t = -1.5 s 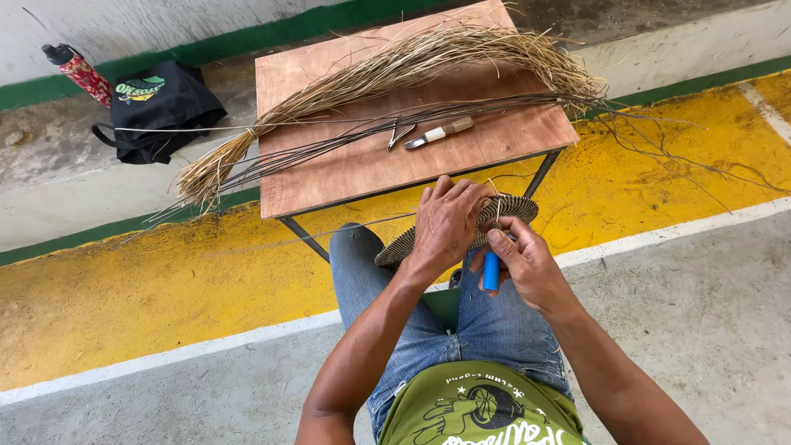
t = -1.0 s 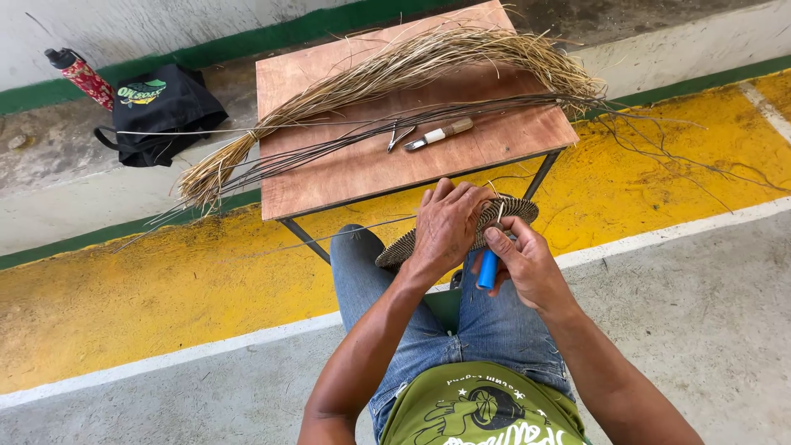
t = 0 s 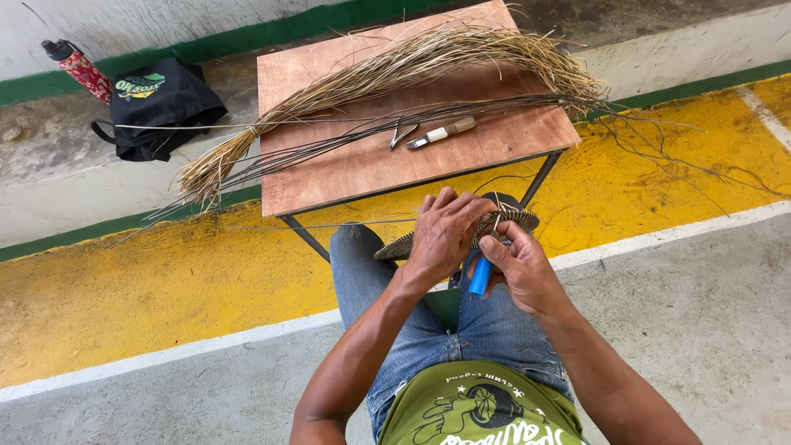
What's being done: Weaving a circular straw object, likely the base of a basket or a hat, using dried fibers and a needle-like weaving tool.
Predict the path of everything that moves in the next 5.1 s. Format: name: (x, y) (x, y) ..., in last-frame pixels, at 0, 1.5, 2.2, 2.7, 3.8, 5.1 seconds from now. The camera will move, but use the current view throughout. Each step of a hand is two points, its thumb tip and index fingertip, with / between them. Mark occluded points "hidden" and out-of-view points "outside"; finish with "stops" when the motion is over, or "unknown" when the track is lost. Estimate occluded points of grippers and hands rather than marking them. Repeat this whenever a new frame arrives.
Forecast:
oval woven straw base: (457, 235) (412, 299) stops
blue-handled awl: (482, 271) hidden (357, 367) (357, 367) (357, 367) hidden
small knife with taped wooden handle: (441, 132) (498, 68) (539, 123) (739, 159) (603, 356) (478, 244)
single long straw strand: hidden hidden (443, 109) hidden (458, 249) (445, 243)
left hand: (478, 222)/(490, 206) (375, 361)/(376, 345) (278, 124)/(270, 107) (275, 138)/(264, 115) (384, 173)/(389, 173) (431, 252)/(444, 263)
right hand: (490, 240)/(482, 235) (475, 74)/(495, 71) (512, 133)/(528, 124) (758, 140)/(748, 163) (571, 351)/(576, 362) (478, 232)/(466, 237)

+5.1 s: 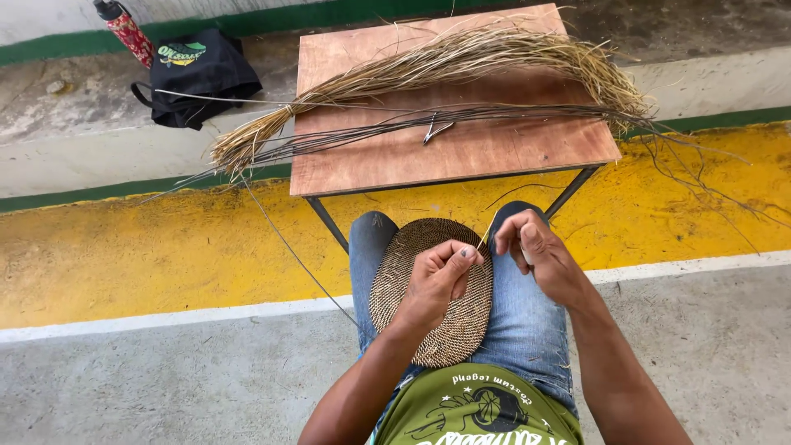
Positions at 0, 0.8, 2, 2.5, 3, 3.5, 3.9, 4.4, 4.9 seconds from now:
small knife with taped wooden handle: (519, 247) (512, 252) (518, 258) (575, 231) (502, 281) (561, 192) (510, 129) stops
single long straw strand: (483, 242) (487, 262) (494, 268) (483, 267) (480, 279) (450, 260) (460, 254) (464, 257) (644, 233)
left hand: (468, 250)/(480, 263) (473, 264)/(481, 279) (481, 271)/(489, 287) (474, 280)/(477, 293) (478, 278)/(474, 284) (438, 285)/(441, 297) (446, 274)/(451, 291) (449, 271)/(447, 286) (352, 320)/(368, 302)
right hand: (520, 235)/(505, 239) (512, 253)/(508, 238) (516, 255)/(514, 242) (577, 229)/(567, 212) (491, 277)/(485, 265) (552, 142)/(553, 143) (480, 133)/(477, 132) (481, 227)/(469, 219) (597, 224)/(584, 222)

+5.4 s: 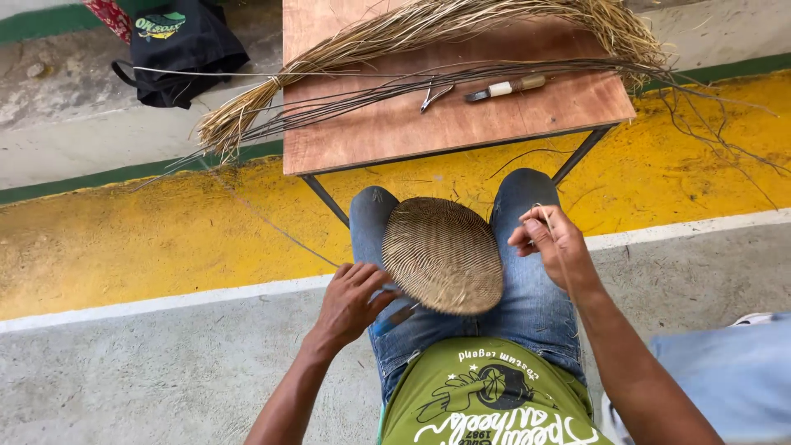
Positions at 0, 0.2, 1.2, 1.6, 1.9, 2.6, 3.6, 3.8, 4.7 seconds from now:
oval woven straw base: (441, 255) (454, 241) (477, 219) (479, 224) (478, 228) (486, 230) (491, 225) (493, 216) (481, 218)
blue-handled awl: (394, 319) (428, 299) (513, 296) (583, 259) (572, 259) (564, 269) (570, 269) (561, 257) (544, 254)
single long straw strand: (562, 266) (570, 272) (593, 366) (615, 269) (630, 260) (620, 274) (624, 278) (610, 242) (608, 233)
left hand: (397, 295)/(389, 286) (430, 261)/(438, 251) (514, 212)/(520, 199) (520, 214)/(523, 205) (518, 228)/(521, 213) (522, 233)/(521, 219) (518, 224)/(517, 209) (508, 204)/(509, 189) (509, 198)/(511, 189)
right hand: (531, 221)/(524, 219) (529, 212)/(521, 210) (517, 252)/(507, 252) (567, 207)/(563, 199) (557, 201)/(560, 193) (557, 206)/(561, 200) (544, 209)/(533, 208) (539, 206)/(540, 192) (533, 203)/(532, 193)

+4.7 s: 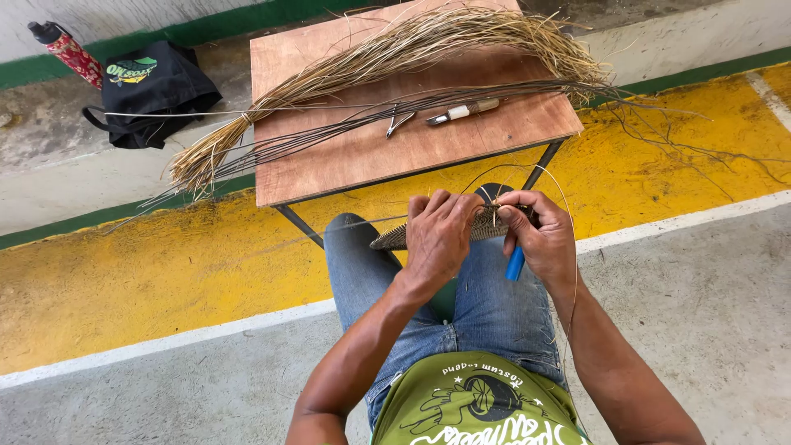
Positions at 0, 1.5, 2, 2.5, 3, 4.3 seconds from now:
blue-handled awl: (517, 260) hidden (542, 233) (543, 243) (546, 244) (556, 237)
single long straw strand: (573, 235) (624, 282) (517, 304) (591, 281) (593, 294) (512, 250)
left hand: (479, 209)/(480, 200) (484, 207)/(495, 194) (480, 214)/(494, 202) (480, 218)/(494, 206) (483, 219)/(494, 209) (494, 217)/(492, 209)
right hand: (503, 212)/(501, 202) (652, 236)/(652, 233) (513, 180)/(506, 179) (506, 192)/(504, 189) (505, 195)/(503, 191) (504, 204)/(502, 206)

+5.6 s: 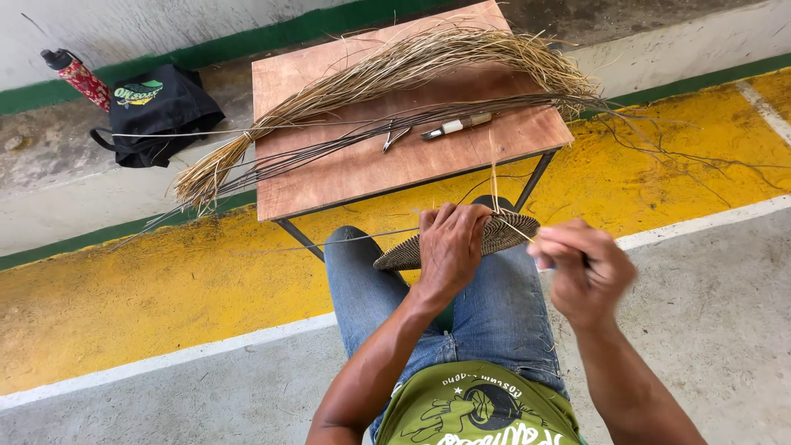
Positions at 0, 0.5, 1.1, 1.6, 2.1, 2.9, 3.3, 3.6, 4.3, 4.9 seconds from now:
blue-handled awl: hidden (583, 284) hidden hidden hidden hidden hidden (545, 247) (524, 200) (522, 201)
single long straw strand: (524, 235) (694, 276) (550, 61) (483, 60) (448, 105) (460, 106) (694, 321) (653, 315) (628, 226) (630, 232)
left hand: (486, 218)/(486, 213) (487, 225)/(488, 217) (483, 203)/(488, 190) (480, 204)/(496, 184) (476, 190)/(490, 175) (480, 194)/(493, 174) (480, 189)/(489, 173) (489, 209)/(501, 190) (484, 215)/(487, 197) (484, 214)/(488, 200)
right hand: (553, 235)/(547, 236) (623, 286)/(630, 279) (504, 213)/(505, 205) (489, 172)/(492, 172) (494, 193)/(498, 183) (498, 195)/(494, 188) (593, 230)/(601, 220) (527, 186)/(515, 171) (512, 178)/(509, 177) (513, 182)/(509, 180)

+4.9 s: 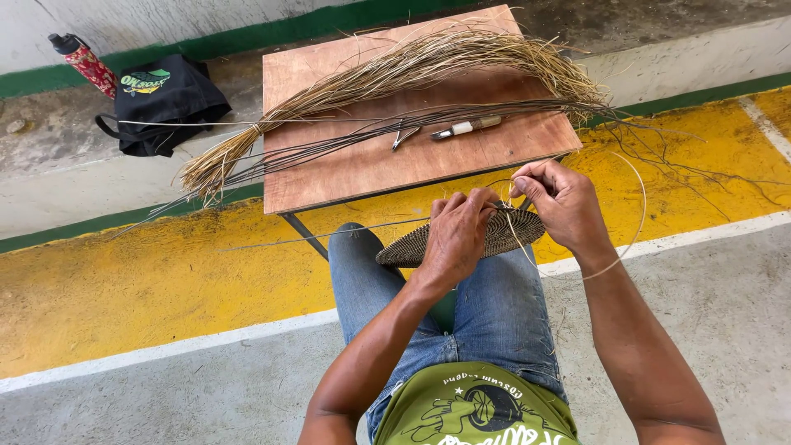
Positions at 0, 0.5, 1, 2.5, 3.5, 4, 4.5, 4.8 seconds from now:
blue-handled awl: (529, 200) (532, 195) (536, 188) hidden (542, 189) (609, 234) (702, 297) hidden
single long straw strand: (637, 235) (623, 198) (525, 248) (485, 97) (523, 75) (493, 108) (545, 356) (577, 237)
left hand: (491, 212)/(496, 198) (492, 213)/(496, 205) (487, 207)/(492, 200) (483, 203)/(503, 183) (485, 216)/(513, 189) (492, 205)/(510, 181) (489, 203)/(507, 186) (487, 215)/(508, 194)
right hand: (520, 181)/(517, 179) (507, 195)/(505, 194) (515, 188)/(508, 176) (514, 207)/(518, 182) (499, 141)/(493, 139) (507, 199)/(509, 190) (697, 269)/(693, 261) (501, 172)/(498, 166)

